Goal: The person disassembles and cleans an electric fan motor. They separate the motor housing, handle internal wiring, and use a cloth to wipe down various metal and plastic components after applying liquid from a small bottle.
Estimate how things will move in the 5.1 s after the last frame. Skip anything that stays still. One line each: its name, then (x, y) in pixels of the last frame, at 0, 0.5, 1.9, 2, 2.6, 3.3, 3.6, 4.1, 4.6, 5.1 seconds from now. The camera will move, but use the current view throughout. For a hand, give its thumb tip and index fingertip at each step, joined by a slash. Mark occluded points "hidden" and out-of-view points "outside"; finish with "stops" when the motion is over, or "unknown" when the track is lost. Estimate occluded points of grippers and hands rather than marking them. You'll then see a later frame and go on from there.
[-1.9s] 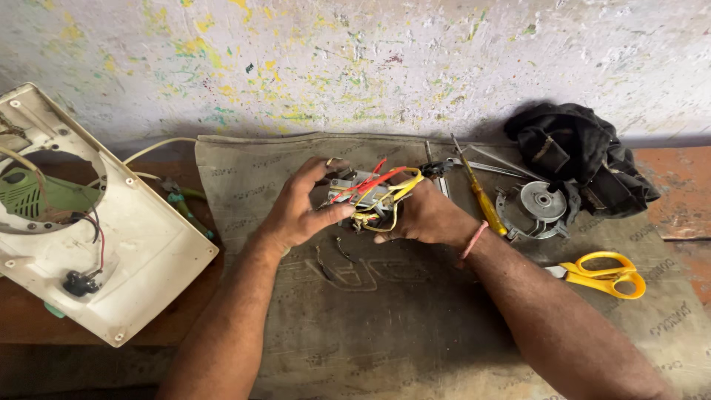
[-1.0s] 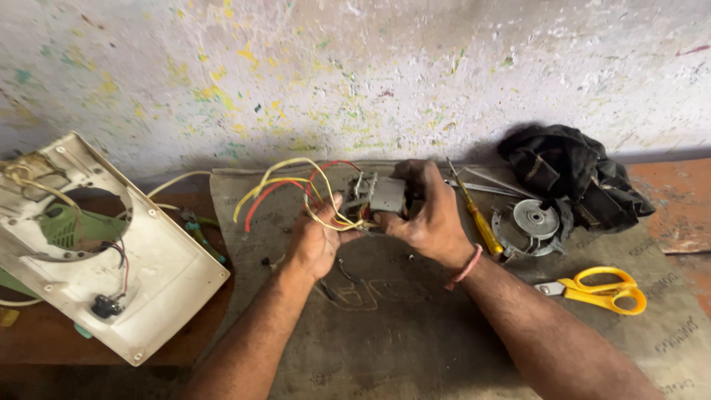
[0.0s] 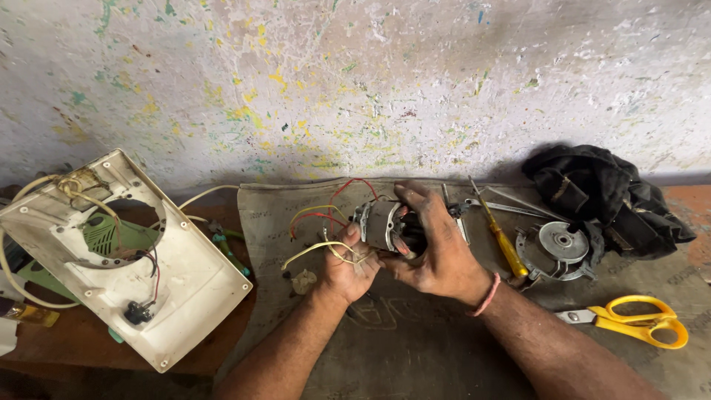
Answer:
grey motor stator with red and yellow wires: (384, 226) (382, 231) (382, 238) (386, 234) (399, 218) (424, 190) (421, 199) (417, 201) (405, 202) (404, 203)
silver metal bearing bracket: (360, 220) (354, 223) (351, 227) (354, 224) (366, 221) (389, 201) (387, 199) (384, 200) (375, 201) (372, 203)
left hand: (352, 228)/(390, 209) (341, 230)/(377, 211) (333, 229)/(382, 211) (335, 226)/(380, 209) (347, 218)/(392, 217) (366, 256)/(390, 214) (380, 243)/(377, 214) (377, 233)/(377, 217) (368, 225)/(375, 216) (368, 229)/(376, 214)
right hand: (385, 265)/(400, 190) (380, 270)/(402, 198) (384, 277)/(397, 199) (383, 273)/(400, 193) (391, 267)/(408, 176) (420, 223)/(424, 177) (408, 240)/(416, 185) (403, 238)/(415, 185) (399, 233)/(409, 187) (400, 235)/(409, 186)

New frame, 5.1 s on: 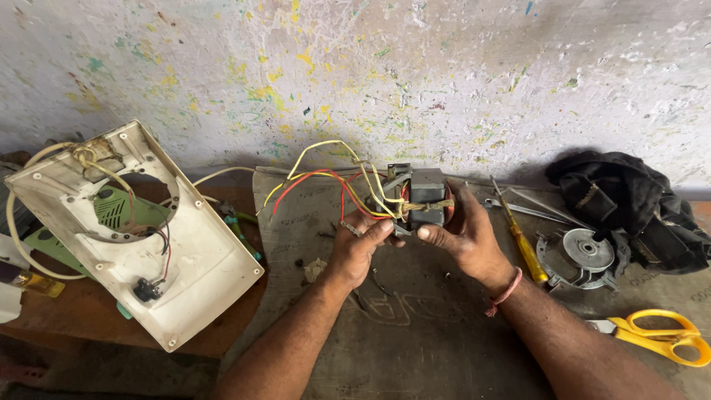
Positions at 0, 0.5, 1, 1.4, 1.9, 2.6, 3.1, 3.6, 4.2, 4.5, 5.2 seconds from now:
grey motor stator with red and yellow wires: (427, 199) (426, 199) (427, 201) (425, 201) (425, 200) (482, 173) (481, 181) (447, 195) (424, 222) (418, 232) (418, 241)
silver metal bearing bracket: (393, 197) (396, 198) (395, 199) (392, 199) (385, 199) (391, 212) (385, 230) (364, 224) (353, 217) stops
left hand: (387, 223)/(396, 208) (389, 223)/(397, 207) (390, 224)/(399, 210) (387, 227)/(397, 213) (379, 220)/(389, 207) (376, 236)/(390, 211) (378, 218)/(366, 219) (350, 201)/(343, 220) (336, 195)/(326, 215) (346, 198)/(332, 220) (350, 203)/(338, 213)
right hand: (422, 232)/(432, 182) (422, 226)/(428, 185) (422, 229)/(429, 185) (421, 233)/(430, 185) (420, 226)/(432, 183) (462, 198)/(480, 159) (470, 198)/(464, 166) (465, 189)/(438, 195) (422, 205)/(417, 218) (409, 221)/(419, 227) (418, 222)/(439, 197)

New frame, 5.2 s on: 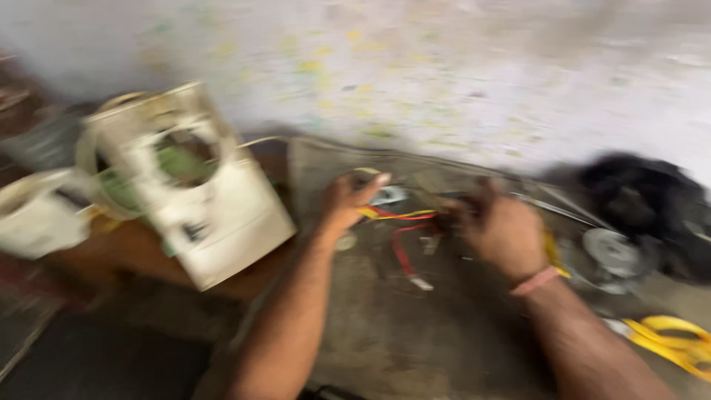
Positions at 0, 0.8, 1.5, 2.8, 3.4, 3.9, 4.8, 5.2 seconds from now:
small clear oil bottle with purple label: (104, 218) (104, 218) (107, 217) (426, 243) (452, 201) (468, 197) (464, 194) (459, 199)
dark purple bottle cap: (89, 198) (89, 198) (59, 198) (401, 226) (328, 181) (333, 202) hidden hidden
left hand: (388, 179)/(375, 189) (101, 198)/(52, 170) (92, 214)/(50, 200) (419, 238)/(408, 211) (332, 187)/(322, 170) (340, 204)/(335, 182) (372, 175)/(358, 177) (387, 188)/(365, 199)
right hand: (453, 204)/(477, 183) (455, 208)/(479, 194) (453, 207)/(475, 194) (420, 264)/(413, 245) (452, 221)/(447, 211) (465, 211)/(460, 195) (461, 211)/(460, 198) (458, 215)/(463, 204)

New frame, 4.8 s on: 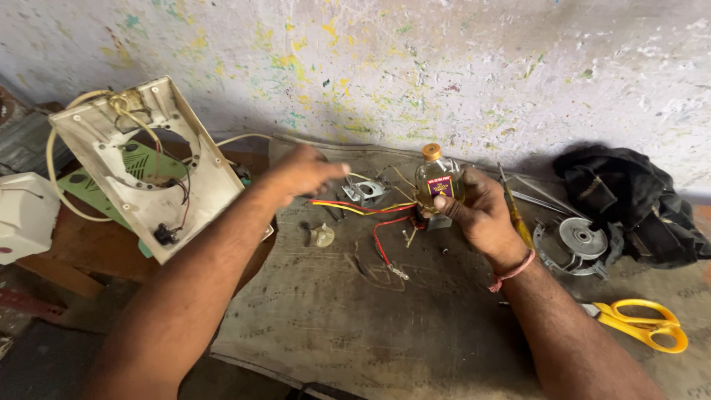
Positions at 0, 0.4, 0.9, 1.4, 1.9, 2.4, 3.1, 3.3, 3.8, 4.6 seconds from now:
silver metal bearing bracket: (363, 191) (366, 188) (311, 163) (354, 160) (383, 185) (381, 190) stops
small clear oil bottle with purple label: (438, 184) (433, 190) (430, 192) (443, 162) (419, 166) (409, 175) stops
left hand: (346, 168)/(333, 171) (362, 182)/(340, 193) (284, 166)/(284, 165) (332, 164)/(325, 171) (367, 167)/(378, 176) (371, 171)/(380, 181) (369, 173)/(382, 181) (367, 172)/(380, 180) stops
right hand: (435, 202)/(434, 189) (432, 206)/(437, 195) (430, 210)/(428, 189) (445, 174)/(459, 142) (418, 167)/(428, 136) (405, 174)/(409, 145) stops

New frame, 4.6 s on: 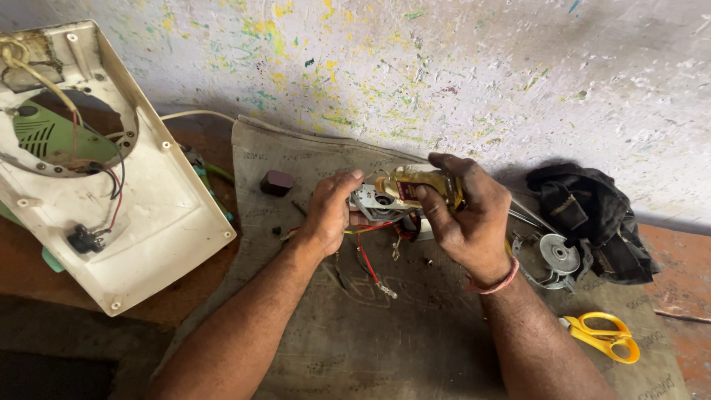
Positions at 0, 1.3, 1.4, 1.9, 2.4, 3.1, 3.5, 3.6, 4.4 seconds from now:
silver metal bearing bracket: (378, 201) (375, 201) (376, 201) (372, 190) (369, 179) (372, 176) (373, 174) (371, 175) (388, 159)
small clear oil bottle with purple label: (422, 188) (420, 187) (422, 190) (427, 182) (451, 171) (255, 105) (202, 123) (202, 131) (221, 137)
left hand: (356, 174)/(369, 184) (354, 174)/(367, 184) (356, 174)/(367, 183) (347, 176)/(346, 187) (349, 185)/(349, 172) (359, 174)/(350, 173) (361, 178)/(348, 177) (362, 174)/(349, 176) (365, 184)/(347, 165)
right hand: (425, 189)/(435, 161) (423, 191)/(436, 163) (425, 192)/(436, 164) (440, 186)/(455, 164) (460, 184)/(454, 155) (247, 103)/(246, 72) (194, 101)/(206, 95) (194, 111)/(205, 103) (281, 144)/(295, 103)

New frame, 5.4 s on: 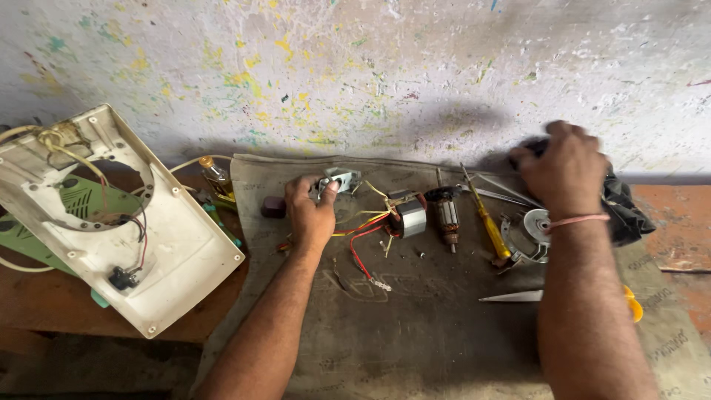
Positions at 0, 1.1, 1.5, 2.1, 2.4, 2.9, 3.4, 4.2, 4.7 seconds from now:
silver metal bearing bracket: (338, 182) (341, 201) (341, 201) (341, 201) (341, 201) (341, 201) (341, 201) (327, 192) (296, 152)
black cloth rag: (609, 194) (627, 113) (550, 93) (539, 129) (550, 118) (535, 125) (544, 142) (540, 192) (540, 192)
left hand: (334, 186)/(319, 177) (344, 136)/(403, 110) (477, 104)/(526, 93) (575, 155)/(551, 119) (544, 131)/(520, 81) (552, 139)/(534, 109) (465, 150)/(461, 120) (310, 178)/(297, 172) (279, 143)/(281, 147)
right hand: (512, 155)/(545, 133) (635, 108)/(638, 113) (515, 130)/(547, 99) (546, 124)/(536, 120) (531, 143)/(524, 117) (514, 149)/(511, 153) (524, 145)/(551, 131) (413, 255)/(399, 181) (405, 242)/(385, 187)

